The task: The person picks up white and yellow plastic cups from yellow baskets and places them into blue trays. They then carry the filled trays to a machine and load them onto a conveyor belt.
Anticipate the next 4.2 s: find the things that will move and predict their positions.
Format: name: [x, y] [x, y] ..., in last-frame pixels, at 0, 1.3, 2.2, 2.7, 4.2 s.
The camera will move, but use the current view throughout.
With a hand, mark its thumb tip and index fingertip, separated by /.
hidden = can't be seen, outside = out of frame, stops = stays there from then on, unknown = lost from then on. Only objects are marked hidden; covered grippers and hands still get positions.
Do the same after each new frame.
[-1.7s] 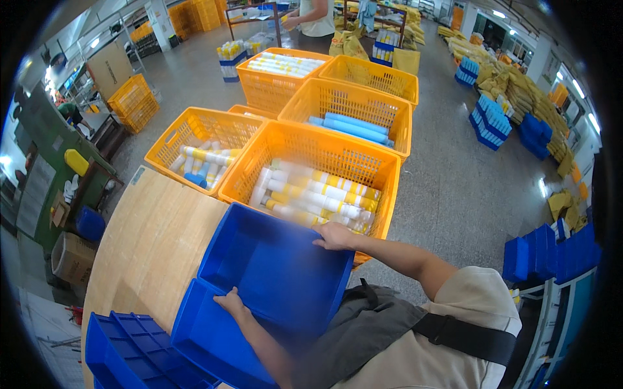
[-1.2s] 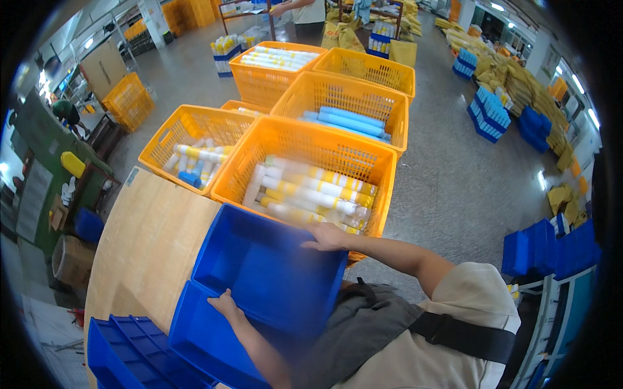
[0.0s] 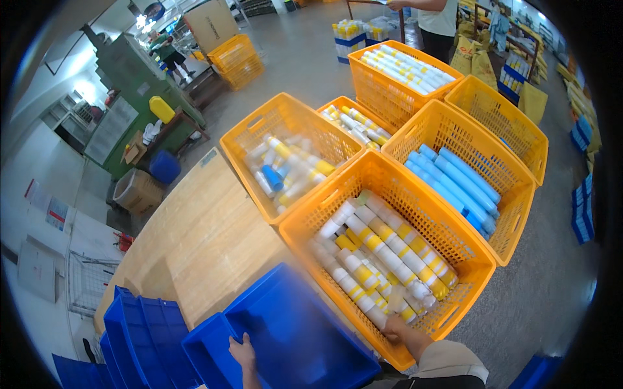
stack of white and yellow cups: [350, 287] [286, 313] outside [277, 376] outside
white plastic cup: hidden hidden hidden [274, 305] [276, 282]
left hand: [247, 335]/[232, 336] [219, 312]/[224, 296] [231, 353]/[255, 345] [249, 319]/[268, 311] [255, 356]/[276, 357]
right hand: [380, 335]/[390, 320] [378, 386]/[373, 353] [245, 319]/[240, 331] [267, 294]/[255, 305] [277, 333]/[273, 340]

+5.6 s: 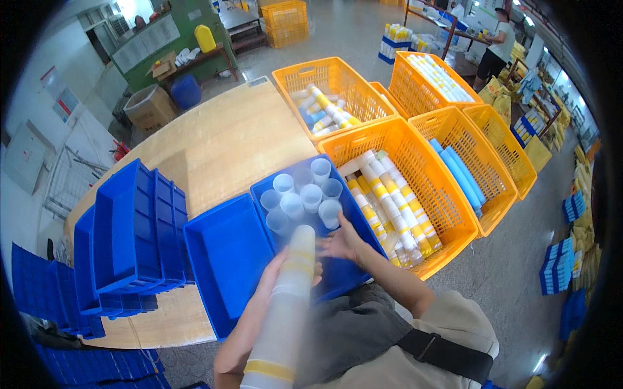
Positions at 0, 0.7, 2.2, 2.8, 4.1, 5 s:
stack of white and yellow cups: [284, 311] [280, 334] [317, 345] [328, 334] [315, 334] [318, 302]
white plastic cup: [330, 212] [343, 201] stops
white plastic cup: hidden hidden [312, 289] [305, 255] stops
left hand: [292, 249]/[311, 254] [286, 274]/[303, 280] [294, 317]/[317, 315] [309, 313]/[330, 309] [304, 340]/[297, 325] [300, 308]/[292, 303]
right hand: [334, 214]/[313, 233] [301, 252]/[294, 252] [308, 283]/[295, 291] [343, 252]/[325, 271] [334, 319]/[317, 289] [364, 258]/[371, 228]

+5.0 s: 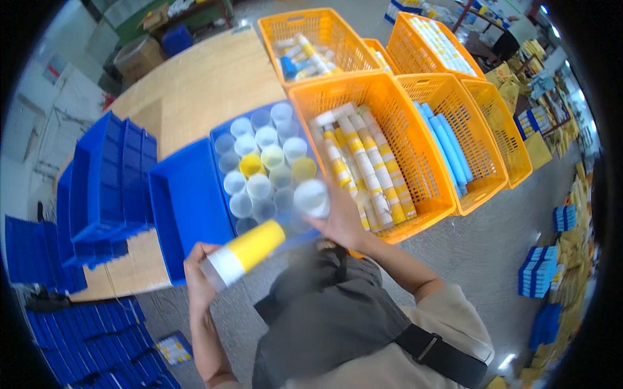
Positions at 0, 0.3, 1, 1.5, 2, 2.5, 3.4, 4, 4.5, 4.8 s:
blue plastic tray: [268, 173] [268, 173] [268, 173] [268, 173] [268, 173] [268, 173] [287, 163] [288, 168] [177, 295] [183, 355]
stack of white and yellow cups: [243, 255] [248, 247] [218, 265] [230, 262] [177, 292] [203, 258] [186, 166] stops
yellow plastic cup: [250, 165] [250, 165] [250, 165] [250, 165] [250, 165] [250, 165] [280, 153] [276, 145] [159, 311] [168, 363]
yellow plastic cup: [304, 169] [304, 169] [304, 169] [304, 169] [304, 169] [304, 169] [322, 160] [337, 173] [223, 316] [194, 352]
yellow plastic cup: [258, 243] [265, 236] [270, 226] [270, 226] [270, 226] [270, 226] [328, 220] [320, 189] [222, 343] [228, 381]
translucent plastic cup: [225, 144] [225, 144] [225, 144] [225, 144] [225, 144] [225, 144] hidden hidden [94, 288] [136, 361]
white plastic cup: [241, 128] [241, 128] [241, 128] [241, 128] [241, 128] [241, 128] [264, 118] [192, 173] [115, 255] [139, 345]
translucent plastic cup: [261, 120] [261, 120] [261, 120] [261, 120] [261, 120] [261, 120] hidden hidden [130, 252] [139, 338]
white plastic cup: [281, 114] [281, 114] [281, 114] [281, 114] [281, 114] [281, 114] hidden hidden [152, 239] [137, 332]
translucent plastic cup: [229, 161] [229, 161] [229, 161] [229, 161] [229, 161] [229, 161] hidden hidden [124, 279] [152, 360]
white plastic cup: [245, 146] [245, 146] [245, 146] [245, 146] [245, 146] [245, 146] hidden hidden [134, 295] [148, 363]
white plastic cup: [267, 137] [267, 137] [267, 137] [267, 137] [267, 137] [267, 137] hidden hidden [152, 285] [149, 353]
translucent plastic cup: [288, 129] [288, 129] [288, 129] [288, 129] [288, 129] [288, 129] hidden hidden [172, 281] [150, 344]
white plastic cup: [235, 182] [235, 182] [235, 182] [235, 182] [235, 182] [235, 182] [275, 159] [209, 227] [143, 308] [167, 368]
pale cream plastic cup: [273, 157] [273, 157] [273, 157] [273, 157] [273, 157] [273, 157] hidden hidden [173, 315] [164, 363]
white plastic cup: [295, 149] [295, 149] [295, 149] [295, 149] [295, 149] [295, 149] hidden hidden [218, 264] [180, 332]
white plastic cup: [241, 204] [241, 204] [241, 204] [241, 204] [241, 204] [241, 204] [285, 181] [225, 251] [167, 324] [184, 375]
white plastic cup: [259, 187] [259, 187] [259, 187] [259, 187] [259, 187] [259, 187] [311, 174] [252, 238] [191, 308] [194, 360]
translucent plastic cup: [281, 177] [281, 177] [281, 177] [281, 177] [281, 177] [281, 177] hidden hidden [213, 301] [195, 354]
translucent plastic cup: [303, 191] [303, 191] [303, 191] [303, 191] [303, 191] [303, 191] hidden hidden [242, 333] [210, 366]
translucent plastic cup: [285, 199] [285, 199] [285, 199] [285, 199] [285, 199] [285, 199] [342, 186] [291, 251] [233, 317] [218, 358]
translucent plastic cup: [264, 210] [264, 210] [264, 210] [264, 210] [264, 210] [264, 210] [322, 195] [265, 263] [208, 329] [210, 371]
translucent plastic cup: [246, 227] [246, 227] [246, 227] [246, 227] [246, 227] [246, 227] [294, 203] [237, 276] [183, 346] [198, 386]
white plastic cup: [311, 198] [284, 220] hidden hidden hidden [283, 211] [346, 210] [345, 191] [242, 344] [231, 376]
white plastic cup: hidden hidden [227, 254] [242, 251] [261, 199] [277, 212] [297, 227] [282, 200] [201, 361] outside
left hand: [231, 258]/[223, 252] [226, 248]/[229, 238] [200, 272]/[200, 256] [208, 267]/[206, 256] [164, 303]/[160, 299] [195, 270]/[191, 251] [207, 203]/[215, 200] [289, 231]/[294, 222] [218, 355]/[211, 347] [227, 387]/[228, 383]
right hand: [306, 214]/[316, 181] [290, 241]/[277, 205] [313, 223]/[296, 207] [289, 250]/[265, 209] [259, 221]/[261, 175] [232, 255]/[199, 240] [323, 145]/[332, 140] [357, 149]/[352, 142] [230, 296]/[236, 282] [199, 347]/[199, 334]

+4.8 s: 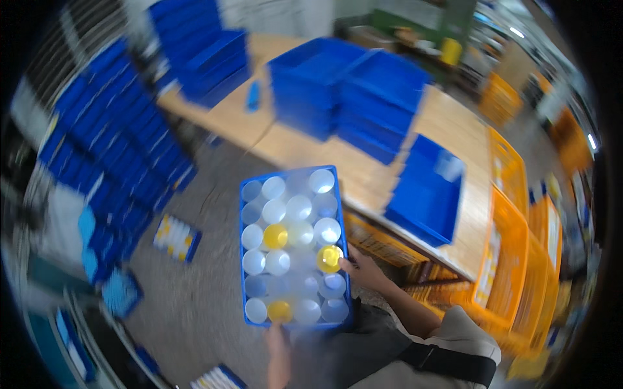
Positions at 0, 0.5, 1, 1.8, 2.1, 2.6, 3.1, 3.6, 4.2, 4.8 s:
blue plastic tray: [294, 248] [204, 251] [178, 231] hidden hidden hidden hidden hidden hidden hidden
yellow plastic cup: [275, 236] [188, 247] [167, 230] hidden hidden hidden hidden hidden hidden hidden
yellow plastic cup: [330, 259] [211, 239] [178, 216] hidden hidden hidden hidden hidden hidden hidden
yellow plastic cup: [279, 311] [208, 285] [182, 247] hidden hidden hidden hidden hidden hidden hidden
white plastic cup: [274, 188] [178, 226] hidden hidden hidden hidden hidden hidden hidden hidden
white plastic cup: [320, 181] [191, 208] hidden hidden hidden hidden hidden hidden hidden hidden
white plastic cup: [274, 211] [183, 235] hidden hidden hidden hidden hidden hidden hidden hidden
white plastic cup: [298, 207] [187, 223] hidden hidden hidden hidden hidden hidden hidden hidden
white plastic cup: [252, 236] [179, 254] hidden hidden hidden hidden hidden hidden hidden hidden
pale cream plastic cup: [301, 233] [192, 233] hidden hidden hidden hidden hidden hidden hidden hidden
white plastic cup: [327, 230] [203, 226] hidden hidden hidden hidden hidden hidden hidden hidden
white plastic cup: [253, 262] [187, 270] hidden hidden hidden hidden hidden hidden hidden hidden
white plastic cup: [277, 262] [195, 259] hidden hidden hidden hidden hidden hidden hidden hidden
white plastic cup: [307, 311] [217, 273] [184, 233] hidden hidden hidden hidden hidden hidden hidden
white plastic cup: [256, 310] [192, 288] [175, 253] hidden hidden hidden hidden hidden hidden hidden
left hand: [280, 316]/[280, 313] [201, 282]/[206, 281] [178, 242]/[184, 242] [226, 255]/[225, 256] [291, 274]/[288, 272] [405, 320]/[409, 313] [459, 328]/[462, 318] [461, 322]/[461, 316] [446, 322]/[446, 313] [452, 322]/[451, 314]
right hand: [341, 259]/[344, 251] [236, 229]/[244, 226] [252, 228]/[261, 226] [264, 295]/[269, 297] [281, 315]/[282, 317] [352, 350]/[351, 352] [480, 358]/[476, 363] [502, 350]/[501, 353] stops

